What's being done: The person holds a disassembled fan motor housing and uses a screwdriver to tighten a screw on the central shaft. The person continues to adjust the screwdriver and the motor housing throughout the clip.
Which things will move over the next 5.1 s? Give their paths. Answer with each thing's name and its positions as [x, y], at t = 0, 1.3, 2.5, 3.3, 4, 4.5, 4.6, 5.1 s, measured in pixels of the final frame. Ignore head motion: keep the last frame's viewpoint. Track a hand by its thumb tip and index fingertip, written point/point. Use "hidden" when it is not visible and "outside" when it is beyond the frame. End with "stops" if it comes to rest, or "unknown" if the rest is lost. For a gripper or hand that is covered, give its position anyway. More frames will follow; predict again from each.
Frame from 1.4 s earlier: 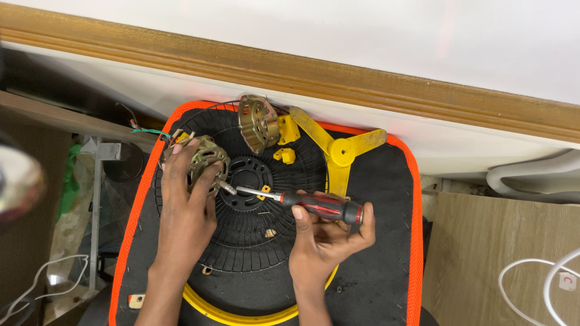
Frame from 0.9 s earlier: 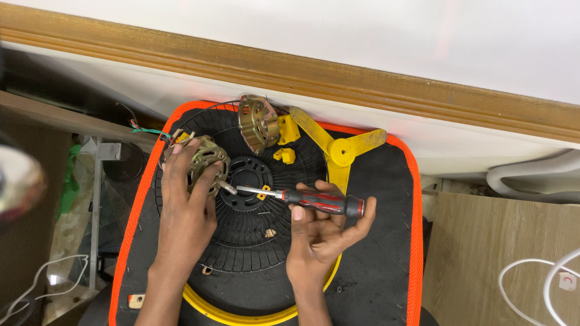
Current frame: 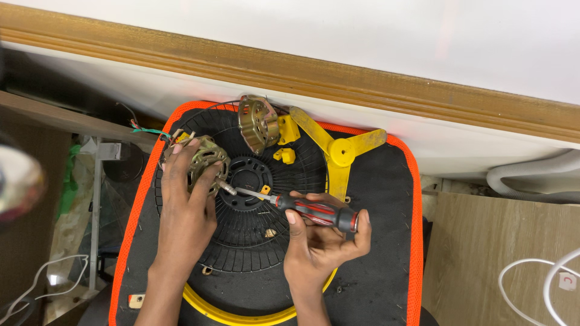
red and black screwdriver: [306, 206] [308, 205] [311, 198] [310, 200] [311, 197] [312, 197] [311, 200] [311, 195]
right hand: [292, 212]/[360, 208] [298, 210]/[365, 200] [303, 209]/[368, 198] [300, 209]/[365, 198] [304, 207]/[367, 195] stops

